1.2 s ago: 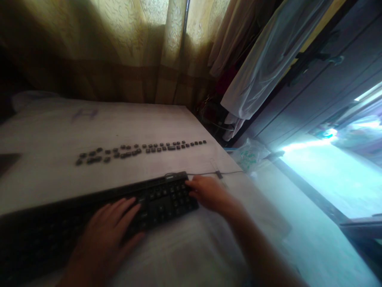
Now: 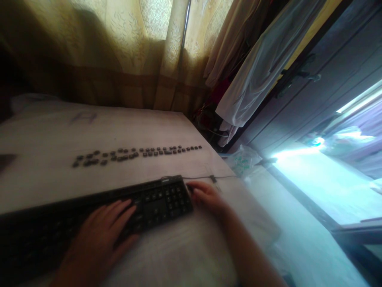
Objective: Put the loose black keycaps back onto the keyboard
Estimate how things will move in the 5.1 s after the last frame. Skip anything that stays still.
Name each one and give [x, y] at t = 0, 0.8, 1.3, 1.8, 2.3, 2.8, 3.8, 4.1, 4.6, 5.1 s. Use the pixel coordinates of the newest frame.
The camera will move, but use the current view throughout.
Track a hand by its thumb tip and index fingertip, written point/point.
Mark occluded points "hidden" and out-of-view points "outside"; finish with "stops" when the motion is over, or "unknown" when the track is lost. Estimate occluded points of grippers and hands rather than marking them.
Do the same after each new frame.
black keyboard: [95, 225] [95, 225] [95, 225] [95, 225] [95, 225] [95, 225] [95, 225] [109, 223] [124, 214] [136, 207]
left hand: [136, 237]/[135, 209] [136, 237]/[136, 208] [137, 236]/[134, 208] [136, 236]/[135, 208] [137, 236]/[134, 208] [135, 235]/[135, 208] [116, 243]/[117, 214] [11, 263]/[9, 236] [23, 256]/[22, 231] [35, 241]/[43, 220]
right hand: [190, 191]/[184, 185] [188, 196]/[181, 187] [188, 196]/[181, 187] [187, 197]/[180, 189] [186, 196]/[179, 187] [187, 195]/[179, 187] [190, 188]/[186, 190] [190, 187]/[186, 190] [193, 189]/[189, 187] [200, 187]/[196, 186]

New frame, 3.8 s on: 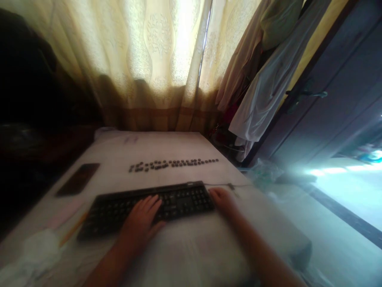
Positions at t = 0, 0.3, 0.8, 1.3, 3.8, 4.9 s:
black keyboard: [149, 208] [156, 207] [164, 204] [170, 201] [172, 205] [164, 205]
brown smartphone: [79, 179] [79, 179] [79, 179] [79, 179] hidden [81, 189]
left hand: [160, 221]/[160, 202] [112, 218]/[107, 206] [114, 218]/[111, 204] [119, 210]/[120, 200] unknown
right hand: [210, 191]/[207, 194] [210, 190]/[208, 194] [213, 192]/[210, 192] [219, 191]/[216, 192] [219, 193]/[217, 194] [214, 189]/[211, 190]

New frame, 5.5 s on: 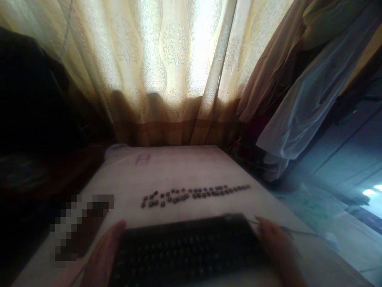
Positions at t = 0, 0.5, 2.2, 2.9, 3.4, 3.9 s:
left hand: [109, 240]/[117, 222] [117, 235]/[121, 227] [120, 177]/[116, 178] [84, 193]/[79, 203] [129, 206]/[128, 208] [124, 209]/[127, 208]
right hand: [261, 220]/[254, 219] [261, 222]/[255, 222] [254, 223]/[250, 223] [254, 223]/[249, 222] [254, 223]/[250, 223] [225, 199]/[222, 197]

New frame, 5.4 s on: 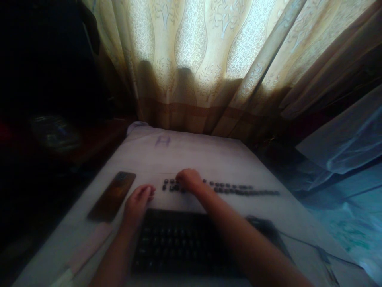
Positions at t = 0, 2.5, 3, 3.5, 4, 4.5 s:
black keycap: [164, 188] [172, 194] [172, 195] [175, 195] [173, 202] [168, 203]
right hand: [179, 180]/[176, 180] [175, 196]/[174, 195] [174, 198]/[172, 195] [175, 200]/[173, 195] [174, 208]/[173, 204] [171, 206]/[162, 202]

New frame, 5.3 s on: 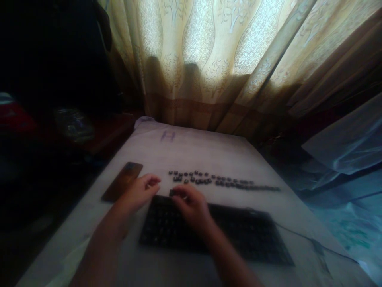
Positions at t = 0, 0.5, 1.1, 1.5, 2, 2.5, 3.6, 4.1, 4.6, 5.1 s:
black keycap: [172, 192] [170, 200] [169, 211] [162, 214] stops
black keycap: [176, 179] [176, 179] [176, 179] [176, 179] [176, 179] [176, 179] [176, 179] [176, 179] [175, 180] [171, 209]
left hand: [158, 185]/[159, 183] [155, 195]/[154, 200] [158, 201]/[160, 202] [158, 203]/[161, 203] [159, 215]/[161, 203] [159, 215]/[161, 204] [158, 206]/[158, 202] stops
right hand: [175, 196]/[172, 192] [173, 204]/[170, 199] [171, 214]/[167, 210] [164, 218]/[160, 214] [162, 218]/[159, 214] [162, 216]/[161, 218] [184, 212]/[175, 210] [182, 183]/[177, 182] [177, 181]/[177, 181] [172, 212]/[169, 209]

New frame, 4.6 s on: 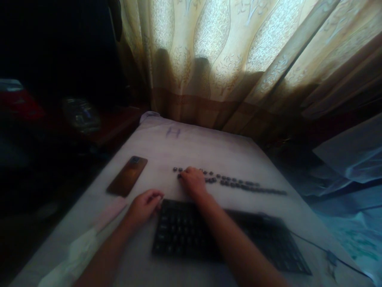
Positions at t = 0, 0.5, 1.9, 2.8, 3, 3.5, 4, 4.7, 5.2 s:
black keycap: [180, 176] [175, 206] [170, 209] stops
left hand: [162, 197]/[162, 196] [163, 198]/[163, 196] [167, 209]/[169, 199] [164, 202]/[167, 195] [162, 196]/[164, 195] stops
right hand: [181, 178]/[182, 178] [176, 208]/[174, 205] [173, 213]/[169, 211] [179, 207]/[175, 209] [179, 209]/[174, 210] [192, 183]/[188, 181] [185, 178]/[184, 178] stops

